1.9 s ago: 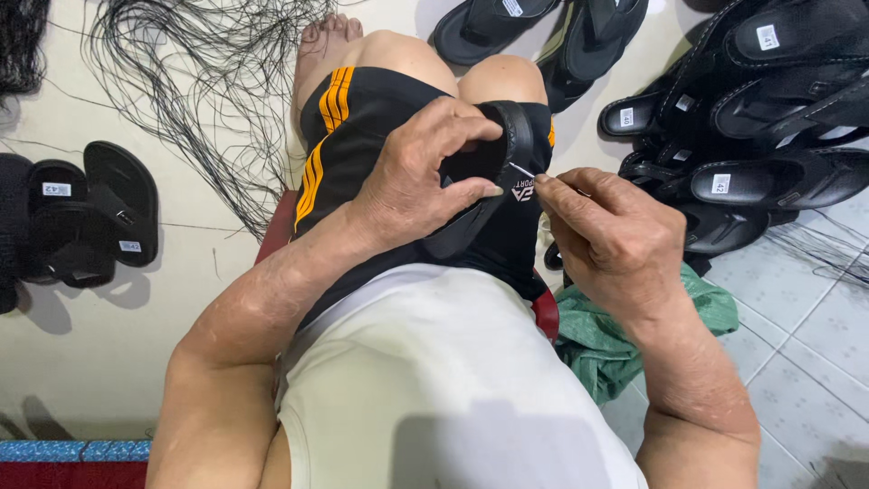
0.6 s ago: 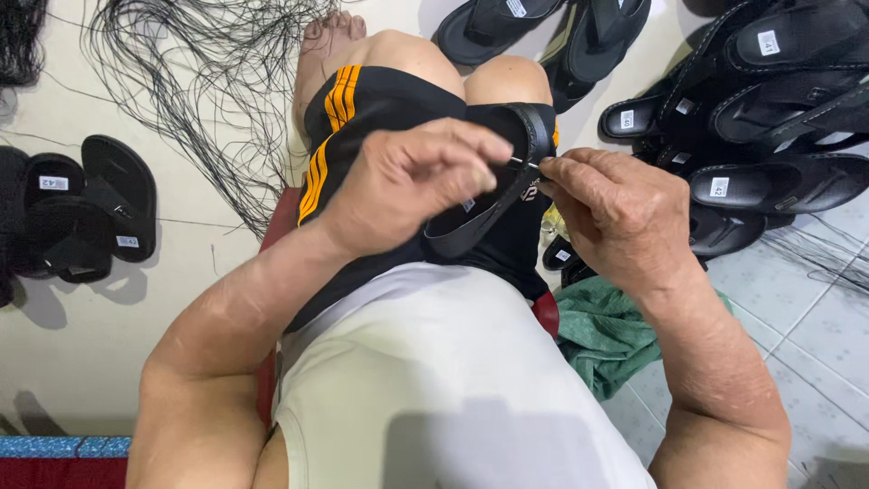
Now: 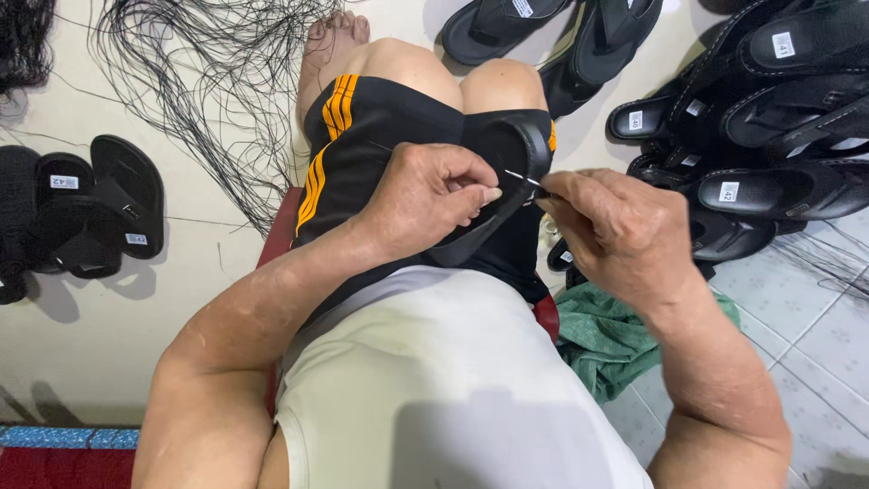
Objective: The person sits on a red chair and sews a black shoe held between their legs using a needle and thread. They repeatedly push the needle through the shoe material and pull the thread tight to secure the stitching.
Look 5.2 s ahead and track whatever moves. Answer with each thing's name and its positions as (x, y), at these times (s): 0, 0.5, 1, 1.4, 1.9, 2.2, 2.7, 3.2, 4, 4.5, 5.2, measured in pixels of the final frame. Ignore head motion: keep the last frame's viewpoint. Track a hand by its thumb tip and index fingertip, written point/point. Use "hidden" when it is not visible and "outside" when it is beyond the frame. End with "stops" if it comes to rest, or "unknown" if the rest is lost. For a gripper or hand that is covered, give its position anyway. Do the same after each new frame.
black sandal with partly stitched edge: (497, 187) (489, 192) (489, 192) (489, 192) (489, 192) (489, 192) (489, 192) (482, 192) (483, 171) (483, 171) (494, 168)
sewing awl with brass-collared handle: (543, 189) (594, 234) (647, 231) (582, 226) (822, 112) (745, 141) (587, 201) (582, 186) (628, 255) (574, 244) (527, 223)
black sewing thread strand: (497, 190) (505, 186) (523, 195) (486, 214) (499, 175) (471, 171) (543, 184) (523, 154) (564, 197) (405, 136) hidden
left hand: (494, 190)/(493, 193) (483, 157)/(479, 137) (485, 168)/(492, 181) (476, 216)/(472, 229) (455, 179)/(432, 210) (284, 116)/(267, 160) (454, 196)/(474, 213) (492, 131)/(494, 158) (492, 190)/(500, 192) (104, 53)/(104, 67) (490, 211)/(492, 173)
right hand: (548, 195)/(546, 186) (565, 253)/(590, 214) (588, 251)/(589, 251) (518, 233)/(503, 210) (766, 91)/(788, 104) (831, 199)/(822, 184) (566, 205)/(519, 163) (531, 158)/(520, 187) (575, 213)/(561, 227) (572, 247)/(573, 222) (549, 234)/(523, 229)

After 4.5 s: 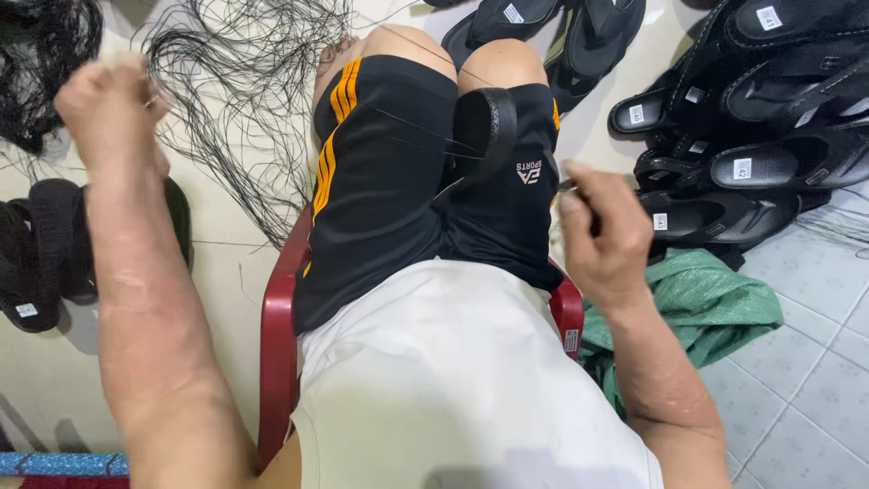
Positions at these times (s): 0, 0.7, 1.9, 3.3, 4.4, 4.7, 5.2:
sewing awl with brass-collared handle: (576, 190) (526, 170) (523, 159) (571, 222) (610, 224) (579, 188) (849, 107)
black sewing thread strand: (407, 130) hidden (471, 156) (515, 177) (491, 161) (477, 186) (520, 157)
left hand: (140, 67)/(139, 75) (491, 172)/(486, 122) (473, 166)/(470, 167) (481, 150)/(490, 137) (463, 162)/(459, 165) (464, 184)/(459, 198) (430, 147)/(407, 187)
right hand: (574, 193)/(572, 169) (549, 180)/(522, 173) (527, 160)/(525, 151) (567, 232)/(573, 218) (545, 217)/(538, 204) (517, 202)/(499, 181) (788, 81)/(795, 84)

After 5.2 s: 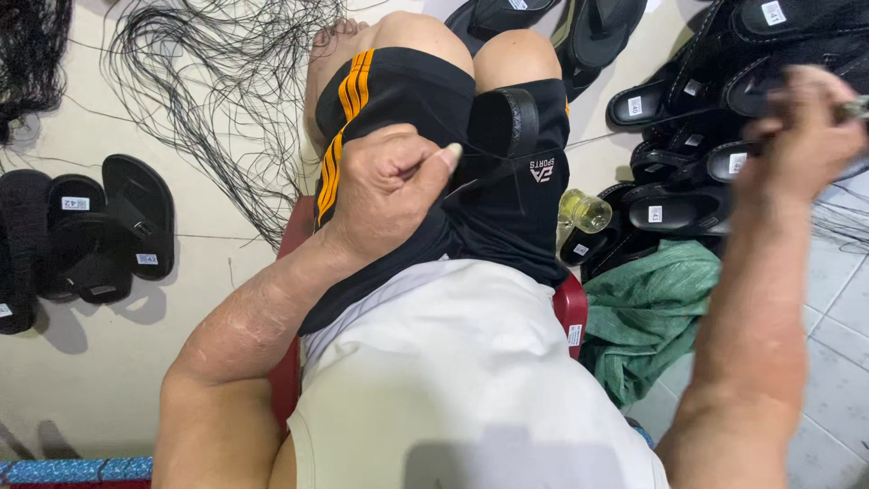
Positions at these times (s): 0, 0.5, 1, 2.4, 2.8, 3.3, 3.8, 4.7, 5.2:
black sandal with partly stitched edge: (497, 139) (497, 139) (497, 139) (503, 135) (511, 133) (501, 121) (510, 130) stops
sewing awl with brass-collared handle: (855, 109) (739, 130) (599, 156) (541, 167) (552, 155) (527, 134) (542, 156) stops
black sewing thread strand: (532, 152) (443, 136) (507, 153) (390, 118) (390, 118) (435, 129) (487, 141) (497, 181) (497, 136)
left hand: (453, 146)/(426, 187) (356, 110)/(319, 27) (460, 138)/(461, 162) (504, 172)/(503, 119) (512, 170)/(511, 112) (503, 163)/(502, 111) (479, 136)/(498, 133) (485, 149)/(495, 142) (475, 124)/(487, 137)
right hand: (797, 80)/(804, 83) (784, 156)/(782, 165) (578, 153)/(555, 172) (556, 176)/(543, 168) (578, 171)/(550, 159) (536, 138)/(529, 143) (543, 161)/(541, 154) (542, 164)/(544, 155) (545, 163)/(548, 162)

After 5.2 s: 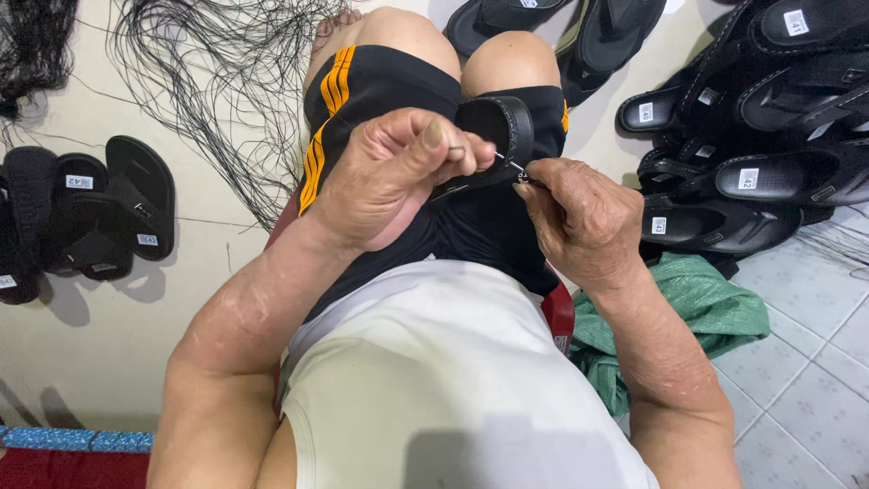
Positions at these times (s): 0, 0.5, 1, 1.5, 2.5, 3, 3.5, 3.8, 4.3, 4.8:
black sandal with partly stitched edge: (497, 141) (495, 144) (486, 149) (486, 149) (486, 149) (486, 149) (486, 149) (486, 149) (494, 150) (509, 191)
sewing awl with brass-collared handle: (525, 174) (525, 174) (558, 257) (594, 246) outside (847, 186) (690, 193) (563, 199) (569, 171) (576, 239)
black sewing thread strand: (475, 149) (487, 179) (504, 197) (512, 191) (513, 163) (459, 143) (466, 146) (499, 158) (514, 143) (570, 187)
left hand: (446, 140)/(460, 152) (482, 168)/(492, 160) (471, 150)/(473, 129) (475, 154)/(483, 164) (409, 141)/(370, 189) (428, 161)/(387, 68) (422, 106)/(448, 132) (463, 122)/(471, 152) (485, 135)/(482, 167) (520, 208)/(508, 231)
right hand: (530, 176)/(532, 176) (523, 179)/(527, 171) (532, 252)/(550, 233) (529, 247)/(538, 248) (843, 104)/(852, 116) (823, 172)/(814, 183) unknown

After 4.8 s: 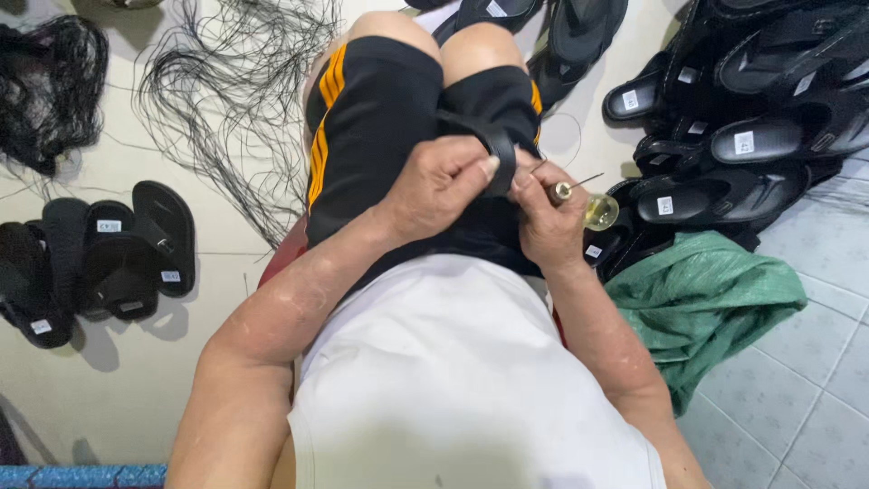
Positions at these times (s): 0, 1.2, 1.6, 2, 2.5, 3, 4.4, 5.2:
black sandal with partly stitched edge: (486, 152) (474, 167) (481, 164) (482, 158) (468, 166) (477, 158) (469, 165) (469, 165)
sewing awl with brass-collared handle: (559, 192) (510, 208) (510, 206) (486, 187) (503, 198) (506, 194) (575, 251) (532, 228)
black sewing thread strand: (543, 139) hidden hidden (460, 187) (459, 207) (469, 174) (499, 213) (480, 214)
left hand: (494, 154)/(487, 181) (486, 217)/(476, 128) (490, 207)/(480, 126) (487, 198)/(479, 120) (464, 209)/(451, 207) (466, 171)/(468, 156) (466, 178)/(472, 191) (450, 232)/(448, 252)
right hand: (519, 172)/(518, 196) (516, 219)/(509, 211) (525, 212)/(509, 209) (492, 189)/(488, 193) (506, 198)/(505, 197) (505, 200)/(508, 195) (525, 258)/(524, 258) (476, 210)/(472, 201)

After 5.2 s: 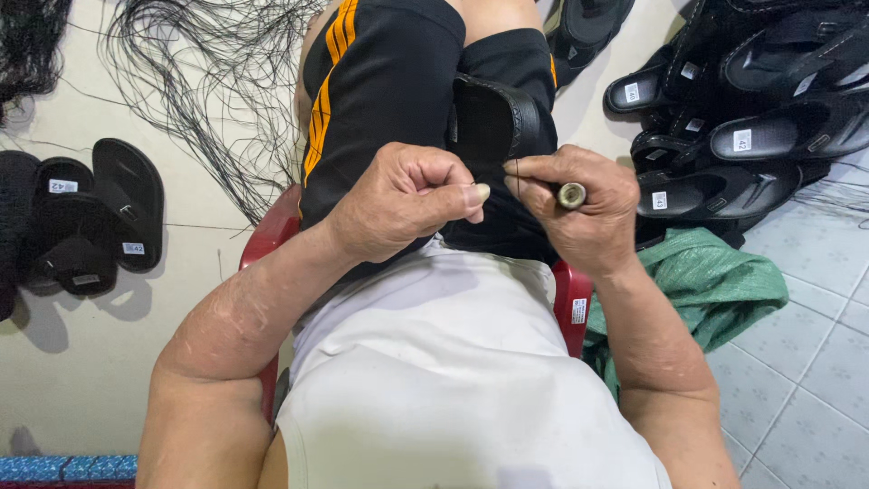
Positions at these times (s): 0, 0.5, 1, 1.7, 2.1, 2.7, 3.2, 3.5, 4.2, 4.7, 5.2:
black sandal with partly stitched edge: (494, 125) (494, 125) (494, 125) (494, 125) (494, 125) (494, 125) (494, 125) (514, 134) (508, 128) (512, 117) (506, 122)
sewing awl with brass-collared handle: (572, 196) (775, 122) (837, 212) (596, 172) (636, 199) (640, 167) (547, 170) (558, 164) (537, 151) (552, 161) (549, 169)
black sewing thread strand: (513, 179) (537, 154) (461, 151) (548, 143) (567, 156) (366, 116) (375, 110) (382, 106) (382, 106) (496, 139) (507, 179)
left hand: (486, 192)/(482, 215) (459, 142)/(442, 177) (331, 75)/(292, 10) (496, 75)/(485, 116) (517, 133)/(519, 130) (142, 22)/(138, 40) (507, 184)/(498, 74) (521, 181)/(520, 83) (509, 174)/(503, 94) (479, 124)/(500, 110) (494, 170)/(505, 161)
right hand: (509, 175)/(507, 163) (718, 104)/(735, 106) (800, 199)/(798, 207) (564, 183)/(560, 203) (575, 197)/(581, 212) (623, 176)/(631, 139) (562, 185)/(550, 166) (584, 170)/(557, 167) (540, 155)/(539, 151) (557, 164)/(548, 156) (551, 182)/(547, 169)

